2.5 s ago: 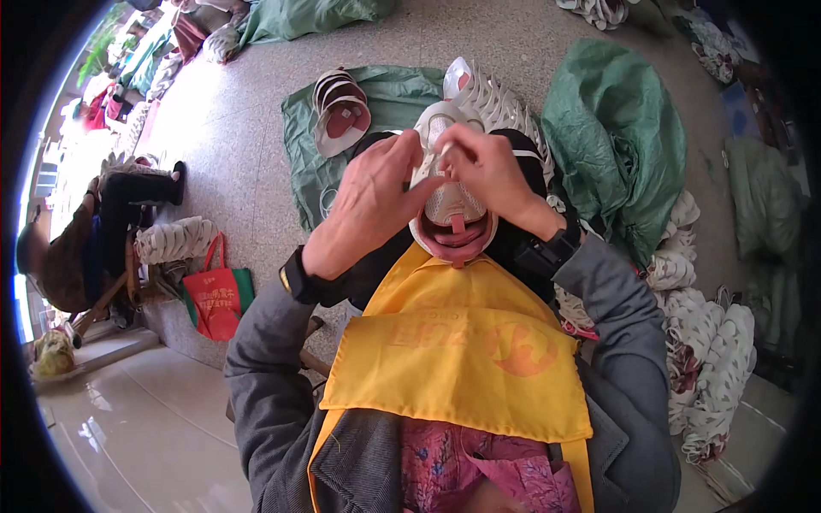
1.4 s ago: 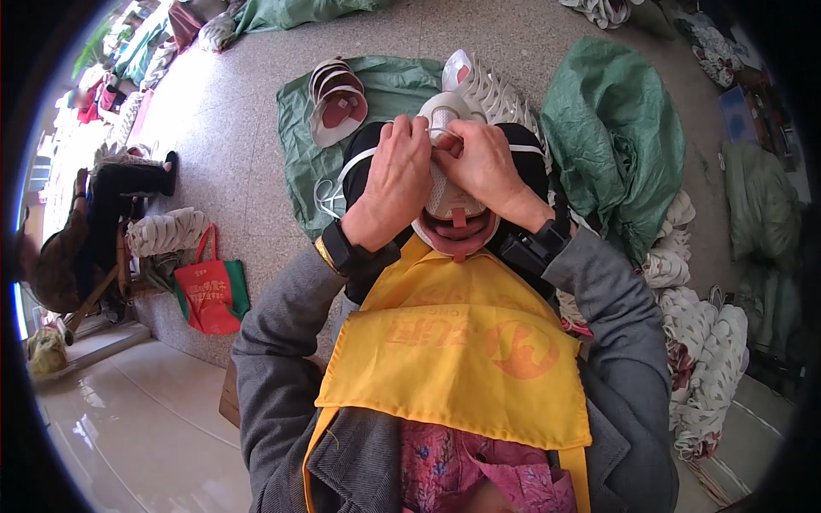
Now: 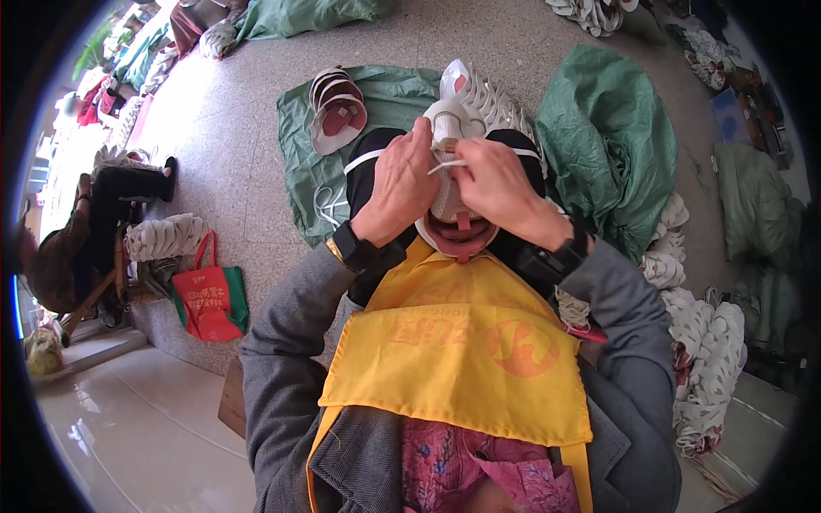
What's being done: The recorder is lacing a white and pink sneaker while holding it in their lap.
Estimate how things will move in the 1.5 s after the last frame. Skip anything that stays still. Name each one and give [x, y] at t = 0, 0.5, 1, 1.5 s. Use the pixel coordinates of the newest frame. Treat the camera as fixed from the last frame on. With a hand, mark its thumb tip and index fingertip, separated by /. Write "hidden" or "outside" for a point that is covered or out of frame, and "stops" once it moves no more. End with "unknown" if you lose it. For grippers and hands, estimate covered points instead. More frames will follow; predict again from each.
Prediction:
white shoelace: [444, 162] [480, 155] [487, 122] [477, 114]
left hand: [428, 153]/[430, 135] [452, 157]/[452, 140] [464, 125]/[462, 132] [472, 109]/[470, 117]
right hand: [461, 167]/[466, 161] [513, 174]/[518, 177] [504, 89]/[487, 84] [487, 77]/[465, 74]

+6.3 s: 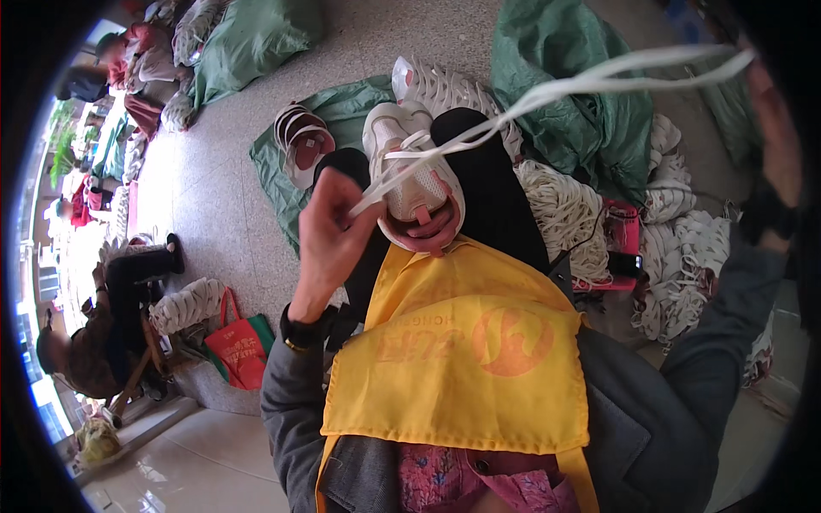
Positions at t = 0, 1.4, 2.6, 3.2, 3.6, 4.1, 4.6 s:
white shoelace: [449, 145] [403, 160] stops
left hand: [378, 202]/[354, 199] [372, 152]/[369, 147] [373, 155]/[370, 149] [377, 149]/[377, 162] stops

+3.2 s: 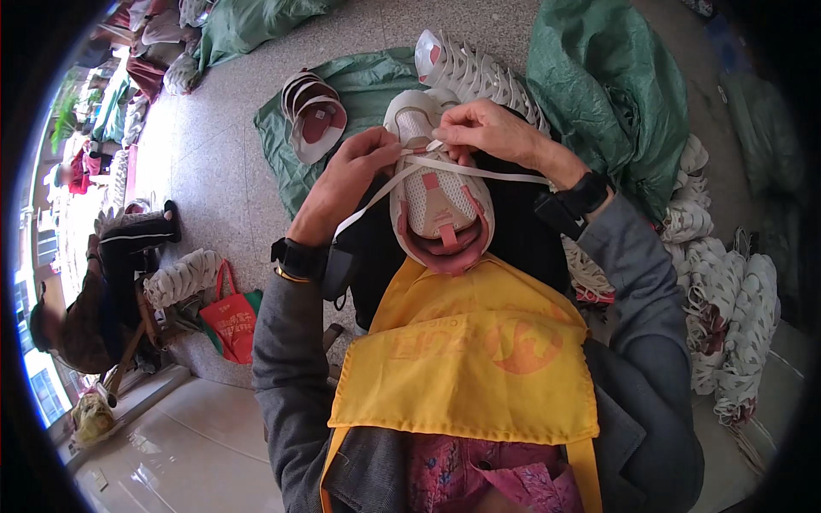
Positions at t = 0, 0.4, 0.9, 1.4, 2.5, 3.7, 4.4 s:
white shoelace: [427, 158] [426, 158] [426, 157] [425, 155] [429, 154] [410, 164] [422, 162]
left hand: [400, 143]/[398, 157] [398, 148]/[400, 158] [403, 148]/[403, 159] [400, 142]/[402, 154] [417, 164]/[398, 162] [386, 178]/[375, 178] [390, 193]/[374, 189]
right hand: [434, 133]/[447, 149] [431, 133]/[449, 150] [453, 127]/[454, 134] [467, 166]/[474, 170] [467, 166]/[476, 164] [430, 147]/[427, 140] [483, 172]/[478, 165]

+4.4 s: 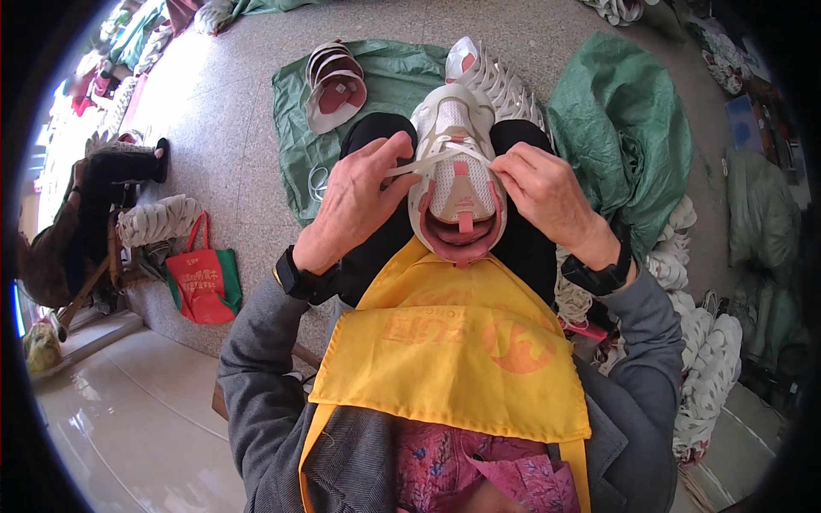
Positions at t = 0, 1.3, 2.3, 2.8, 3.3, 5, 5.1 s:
left hand: [413, 172]/[399, 164] [296, 193]/[290, 200] [298, 206]/[289, 206] [224, 193]/[221, 196] [151, 224]/[152, 228] [397, 165]/[391, 162] [398, 163]/[392, 160]
right hand: [505, 176]/[503, 168] [614, 202]/[614, 196] [624, 199]/[623, 193] [657, 215]/[657, 209] [686, 233]/[685, 228] [496, 143]/[494, 132] [494, 143]/[492, 134]

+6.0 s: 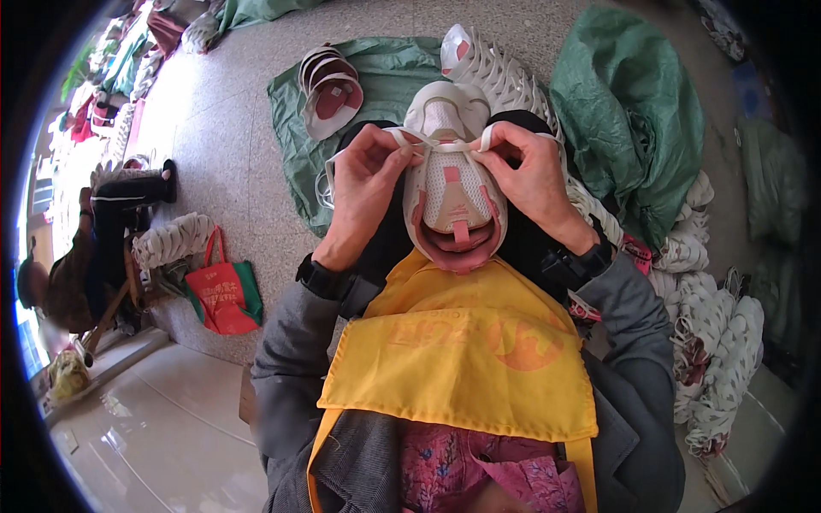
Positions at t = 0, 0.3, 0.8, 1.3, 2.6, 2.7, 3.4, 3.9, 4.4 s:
white shoelace: [448, 146] [448, 146] [448, 146] [448, 143] [449, 146] [451, 145] [443, 141] [425, 152] [426, 143]
left hand: [408, 145]/[404, 148] [410, 156]/[398, 155] [413, 157]/[413, 152] [416, 155]/[403, 154] [419, 168]/[415, 144] [418, 165]/[414, 143] [422, 160]/[413, 143] [418, 155]/[413, 147] [416, 153]/[410, 141]
right hand: [477, 150]/[482, 147] [480, 150]/[485, 149] [479, 149]/[482, 144] [483, 147]/[495, 142] [495, 155]/[491, 147] [494, 156]/[492, 149] [481, 160]/[475, 150] [436, 158]/[435, 147] [443, 148]/[452, 147]

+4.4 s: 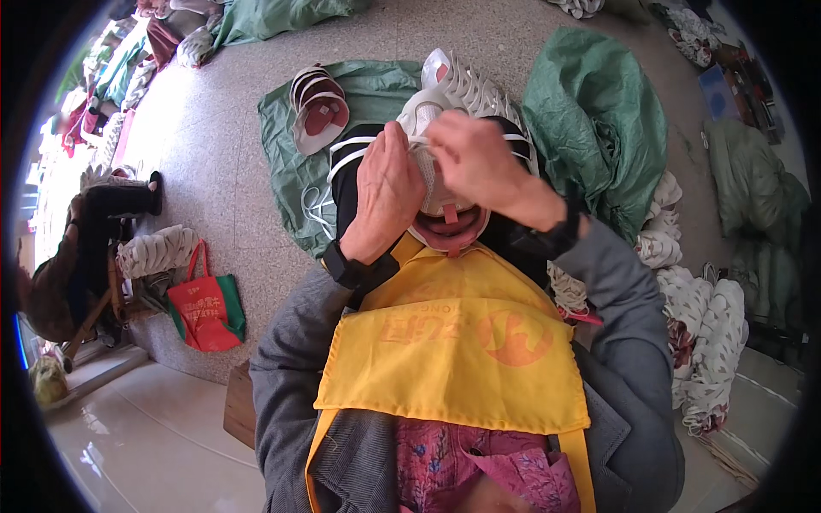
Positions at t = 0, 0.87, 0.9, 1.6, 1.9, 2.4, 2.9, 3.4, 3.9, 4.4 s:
white shoelace: [418, 141] [442, 146] [438, 146] [435, 152] [432, 158] [443, 151] [437, 150] [420, 157] [428, 155] [428, 144]
left hand: [408, 151]/[404, 140] [419, 141]/[415, 146] [409, 139]/[405, 146] [179, 235]/[184, 239] [206, 229]/[207, 236] [418, 154]/[407, 150] [410, 157]/[409, 146] [409, 163]/[404, 147] [415, 158]/[414, 148] [414, 148]/[405, 141]
right hand: [434, 144]/[441, 143] [463, 120]/[461, 133] [467, 126]/[467, 141] [665, 203]/[662, 204] [628, 188]/[625, 190] [478, 153]/[482, 150] [464, 153]/[466, 147] [428, 148]/[429, 142] [430, 143]/[433, 140] [442, 145]/[446, 136]

